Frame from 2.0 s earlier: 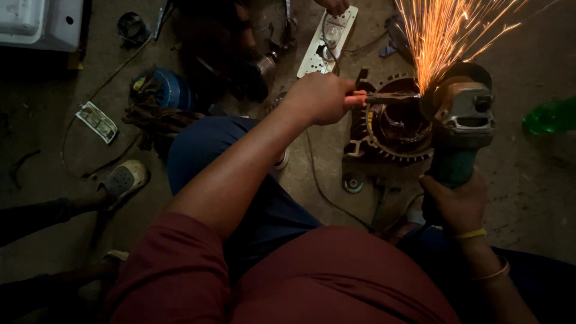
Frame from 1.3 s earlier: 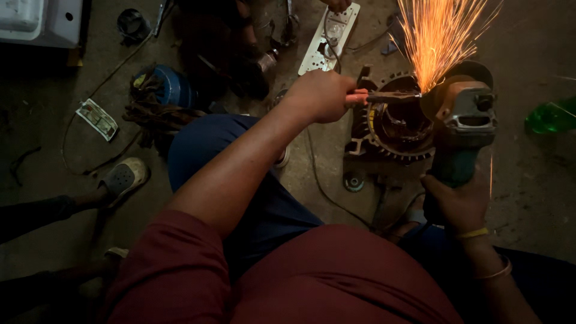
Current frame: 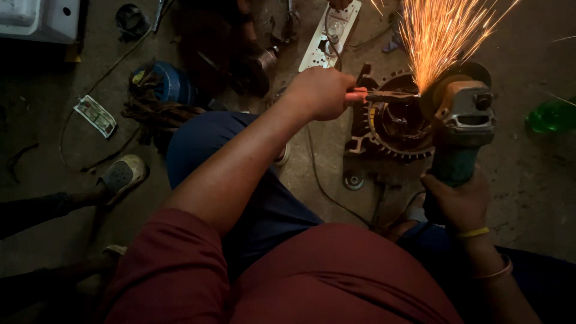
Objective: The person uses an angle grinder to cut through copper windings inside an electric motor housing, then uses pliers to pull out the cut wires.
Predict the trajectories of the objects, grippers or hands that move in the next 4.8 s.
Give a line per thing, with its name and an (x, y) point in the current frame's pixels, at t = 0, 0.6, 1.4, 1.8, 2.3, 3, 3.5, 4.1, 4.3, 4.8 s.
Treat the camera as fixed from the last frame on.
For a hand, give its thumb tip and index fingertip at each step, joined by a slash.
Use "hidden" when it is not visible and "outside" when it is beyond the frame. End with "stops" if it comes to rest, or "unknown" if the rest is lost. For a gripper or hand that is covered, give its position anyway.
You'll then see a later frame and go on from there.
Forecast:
green angle grinder: (460, 133) (460, 133) (458, 133) (459, 132) (458, 131) (459, 132) (458, 132) (459, 129) (480, 125) (500, 116)
red-handled pliers: (374, 95) (373, 95) (372, 94) (373, 96) (372, 97) (372, 98) (372, 97) (372, 96) (359, 86) (390, 131)
left hand: (348, 98)/(345, 94) (346, 99)/(343, 94) (353, 98)/(341, 94) (347, 97)/(344, 93) (348, 101)/(344, 95) (343, 101)/(342, 94) (341, 99)/(344, 96) (349, 101)/(346, 94) (361, 91)/(356, 83) (377, 126)/(400, 98)
right hand: (424, 174)/(432, 174) (424, 176)/(431, 174) (424, 176)/(433, 174) (424, 176)/(431, 174) (424, 175)/(431, 171) (422, 176)/(430, 175) (424, 176)/(431, 173) (423, 174)/(431, 173) (438, 156)/(442, 159) (454, 145)/(460, 141)

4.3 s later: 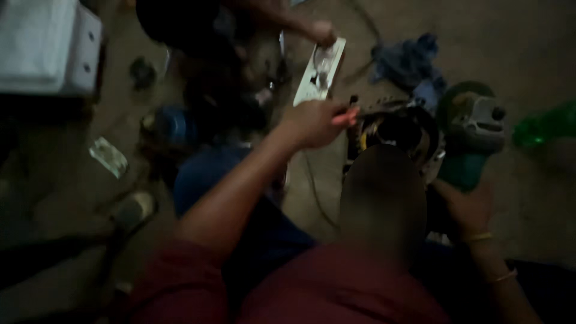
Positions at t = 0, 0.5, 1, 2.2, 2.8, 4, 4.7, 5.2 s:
green angle grinder: (468, 147) (486, 137) (485, 141) (480, 143) (473, 143) (472, 143) (476, 146) (476, 148)
red-handled pliers: (351, 117) (382, 157) (387, 175) (379, 120) (348, 90) (326, 75) (331, 63) (322, 8)
left hand: (353, 122)/(348, 115) (368, 153)/(384, 127) (378, 160)/(391, 137) (380, 149)/(385, 144) (353, 107)/(357, 120) (328, 78)/(341, 98) (332, 99)/(341, 105) (319, 52)/(335, 53)
right hand: (433, 177)/(438, 180) (447, 166)/(453, 162) (445, 169)/(450, 164) (443, 173)/(449, 168) (437, 171)/(448, 166) (436, 172)/(443, 167) (438, 174)/(443, 170) (439, 174)/(440, 176)

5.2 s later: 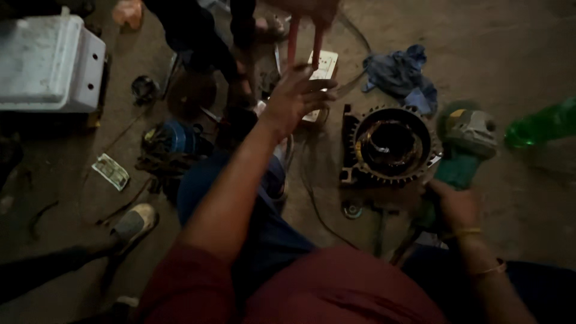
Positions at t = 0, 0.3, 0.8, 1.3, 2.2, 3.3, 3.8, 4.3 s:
green angle grinder: (463, 153) (459, 162) (453, 165) (440, 177) (430, 169) (419, 162) (439, 163) (430, 168)
left hand: (306, 71)/(321, 71) (355, 128)/(346, 131) (428, 189)/(412, 185) (433, 204)/(420, 193) (415, 195)/(425, 209) (407, 191)/(431, 213) (430, 187)/(440, 205) (407, 152)/(419, 170)
right hand: (430, 180)/(431, 182) (430, 184)/(431, 182) (429, 190)/(432, 187) (426, 187)/(418, 186) (405, 181)/(418, 191) (399, 178)/(413, 184) (413, 176)/(430, 188) (424, 192)/(415, 173)

